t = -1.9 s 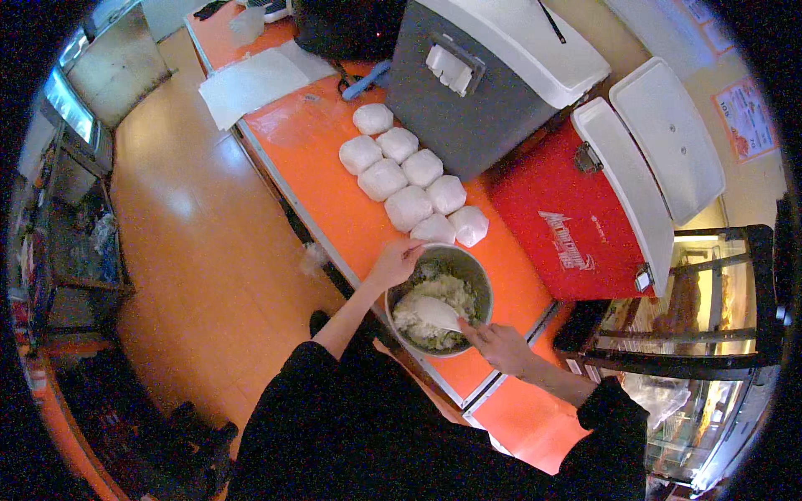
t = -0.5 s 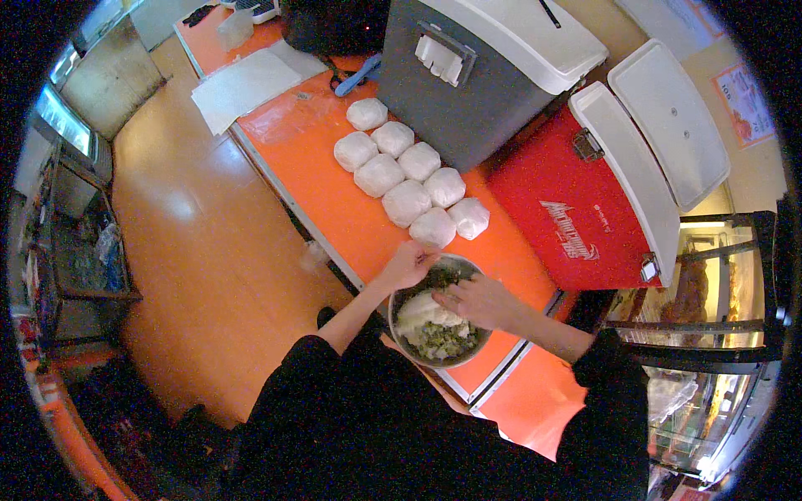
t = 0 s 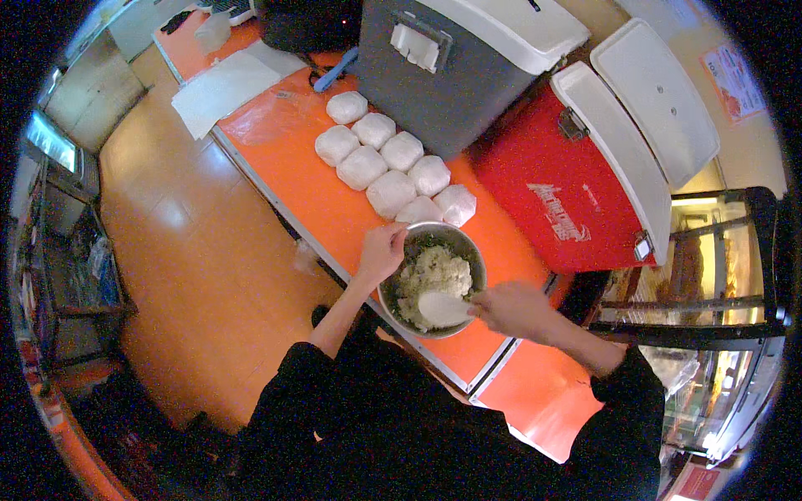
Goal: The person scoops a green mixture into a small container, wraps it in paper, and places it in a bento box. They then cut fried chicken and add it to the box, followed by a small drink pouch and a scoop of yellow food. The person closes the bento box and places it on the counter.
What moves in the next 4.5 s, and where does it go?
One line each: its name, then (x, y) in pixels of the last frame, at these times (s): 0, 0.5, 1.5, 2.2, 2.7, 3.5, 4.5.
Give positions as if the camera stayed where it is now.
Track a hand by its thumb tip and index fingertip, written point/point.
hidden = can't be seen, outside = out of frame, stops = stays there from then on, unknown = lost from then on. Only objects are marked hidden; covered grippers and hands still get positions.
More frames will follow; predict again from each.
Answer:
metal mixing bowl of green rice: (431, 281) (436, 283) (442, 288) (450, 287) (454, 294) stops
white plastic rice paddle: (449, 308) (454, 282) (449, 297) (485, 285) (483, 303) (453, 292) (472, 315)
left hand: (405, 233)/(409, 227) (398, 245)/(399, 242) (413, 244)/(416, 237) (417, 246)/(419, 240) (418, 256)/(418, 249) stops
right hand: (485, 312)/(478, 301) (479, 295)/(481, 288) (471, 301)/(476, 301) (505, 311)/(503, 295) (499, 308)/(504, 308) (478, 296)/(487, 296) (501, 345)/(489, 316)

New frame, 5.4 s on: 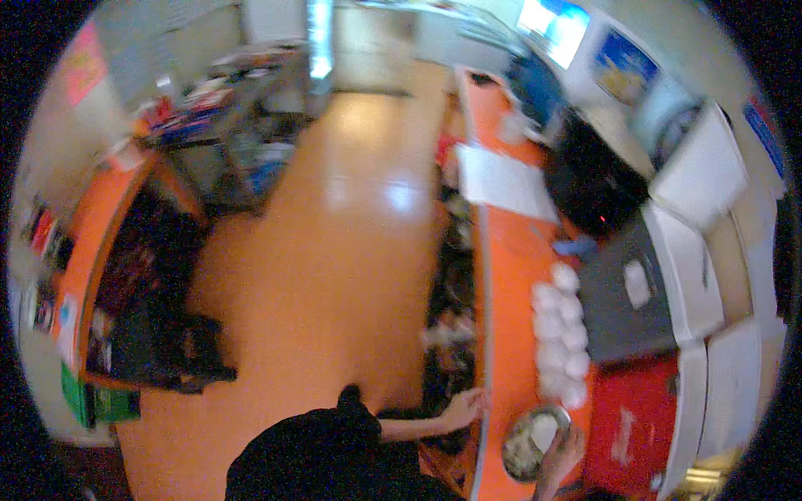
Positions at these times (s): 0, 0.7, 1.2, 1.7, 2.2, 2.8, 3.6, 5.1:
metal mixing bowl of green rice: (535, 443) (535, 443) (535, 443) (535, 443) (535, 443) (535, 443) (513, 426) (541, 261)
white plastic rice paddle: (545, 435) hidden hidden hidden hidden (484, 440) stops
small blue plastic bowl: hidden (59, 319) (59, 319) (62, 319) (41, 315) (166, 398) (428, 229) (469, 148)
left hand: (483, 397)/(491, 392) (57, 340)/(67, 317) unknown
right hand: (554, 425)/(563, 420) (209, 294)/(212, 300) (115, 305)/(117, 308) (74, 319)/(67, 305) (53, 295)/(55, 303) (312, 450)/(310, 453) (503, 466)/(503, 462) (505, 182)/(505, 183)

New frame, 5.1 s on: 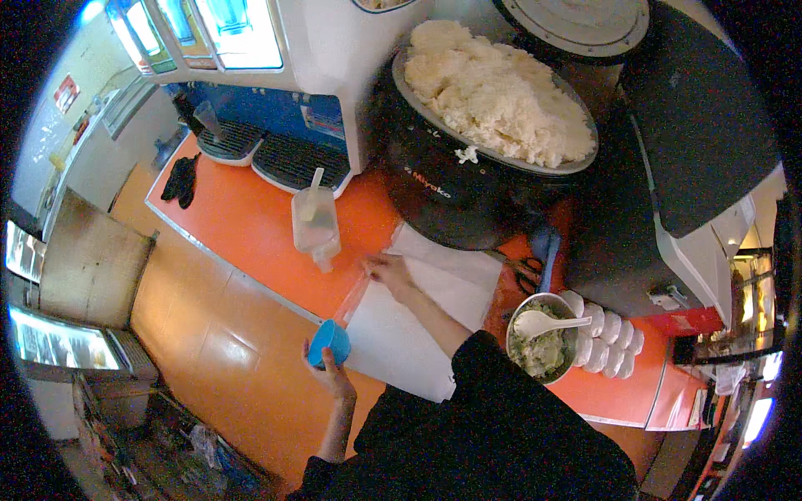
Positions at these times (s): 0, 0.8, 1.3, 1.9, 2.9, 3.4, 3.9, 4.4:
white plastic rice paddle: (544, 324) (544, 324) (544, 324) (529, 323) (535, 360) (536, 358) (565, 344) (563, 342)
small blue plastic bowl: (328, 346) (520, 359) (571, 381) (576, 326) (546, 324) (557, 326) (572, 347) (570, 347)
portion of green seasoned rice: hidden hidden hidden hidden hidden hidden (556, 332) (530, 337)
left hand: (323, 348)/(306, 340) (408, 327)/(383, 312) (420, 325)/(391, 312) (444, 331)/(418, 315) (531, 343)/(496, 313) (519, 334)/(482, 296) (539, 358)/(542, 310) (533, 352)/(522, 311)
right hand: (367, 264)/(364, 258) (586, 299)/(578, 290) (629, 105)/(629, 92) (539, 328)/(539, 310) (544, 396)/(546, 372) (536, 373)/(534, 364) (577, 361)/(578, 342) (577, 376)/(571, 346)

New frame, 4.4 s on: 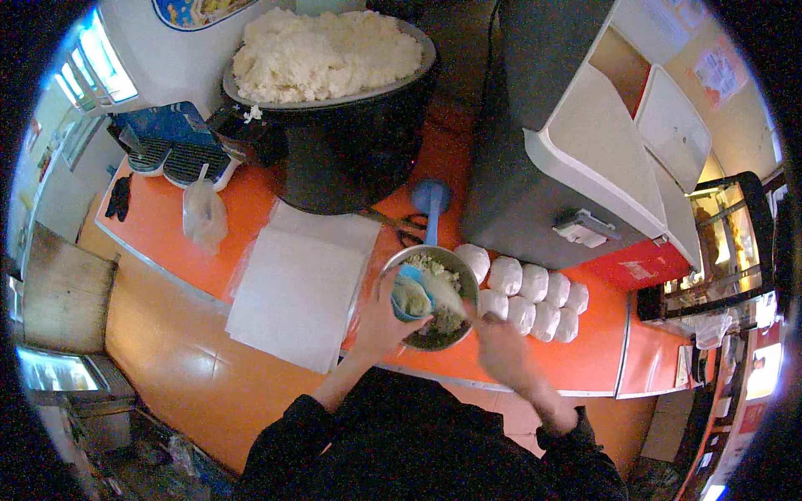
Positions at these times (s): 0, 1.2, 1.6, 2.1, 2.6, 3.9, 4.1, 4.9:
white plastic rice paddle: (451, 299) (444, 285) (426, 293) (425, 290) (435, 279) (425, 290) (437, 296) (463, 318)
small blue plastic bowl: (411, 293) (413, 290) (413, 294) (407, 295) (405, 290) (401, 294) (393, 298) (357, 280)
portion of green seasoned rice: (412, 297) (418, 291) (416, 291) (413, 290) (411, 290) (407, 294) (395, 297) (346, 275)
left hand: (423, 314)/(395, 267) (424, 311)/(398, 258) (432, 310)/(407, 254) (420, 315)/(396, 259) (424, 313)/(387, 258) (418, 320)/(392, 262) (409, 325)/(370, 263) (321, 317)/(300, 266)
right hand: (478, 339)/(462, 303) (458, 322)/(458, 287) (439, 352)/(436, 309) (441, 325)/(445, 292) (453, 316)/(448, 304) (440, 324)/(437, 307) (454, 313)/(456, 298) (369, 266)/(346, 261)

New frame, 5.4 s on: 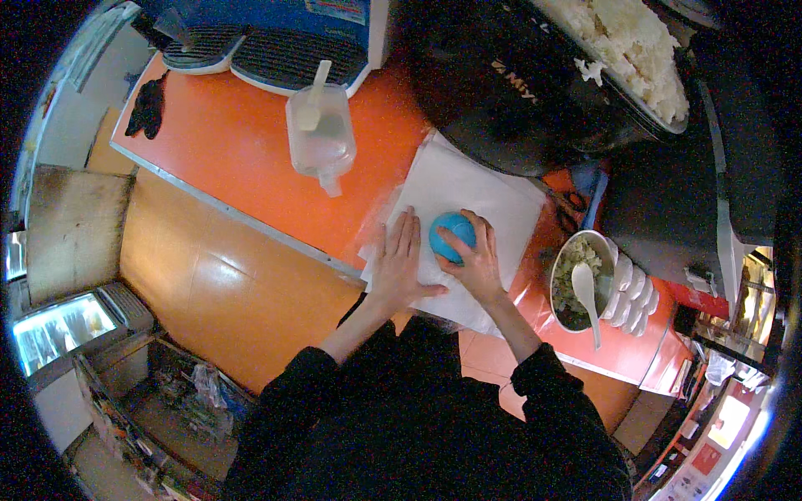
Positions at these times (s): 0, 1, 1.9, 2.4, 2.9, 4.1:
small blue plastic bowl: (452, 237) (578, 274) (565, 277) stops
portion of green seasoned rice: (489, 242) (457, 238) (457, 238) (457, 238) (457, 238) (447, 251)
left hand: (446, 290)/(414, 220) (393, 292)/(414, 275) (406, 266)/(408, 258) (393, 255)/(392, 247) (397, 242)/(400, 233) (432, 299)/(444, 273)
right hand: (444, 256)/(442, 232) (583, 270)/(607, 255) (444, 280)/(442, 275) (453, 286)/(457, 269) (483, 290)/(481, 276) (505, 256)/(520, 243)

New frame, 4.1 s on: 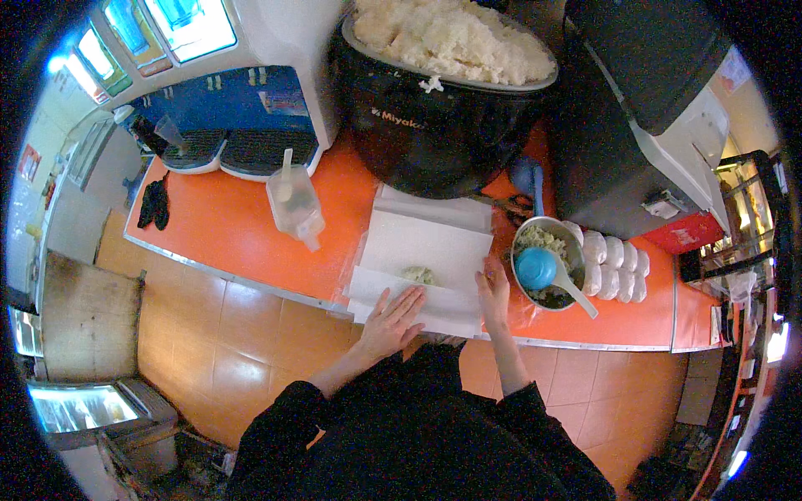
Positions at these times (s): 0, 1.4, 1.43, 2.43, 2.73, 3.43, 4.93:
white wrapping paper sheet: (420, 271) (421, 295) (420, 296) (412, 286) (414, 287) (414, 289) outside
portion of green seasoned rice: (419, 278) (424, 294) (424, 294) hidden hidden hidden hidden
left hand: (418, 324)/(420, 296) (409, 284)/(416, 275) (409, 288)/(416, 277) (405, 300)/(393, 279) (386, 291)/(396, 265) (388, 284)/(392, 278) outside
right hand: (476, 271)/(487, 257) (423, 320)/(420, 307) (422, 320)/(422, 307) (418, 293)/(435, 290) (423, 313)/(438, 289) (435, 290)/(434, 279) outside

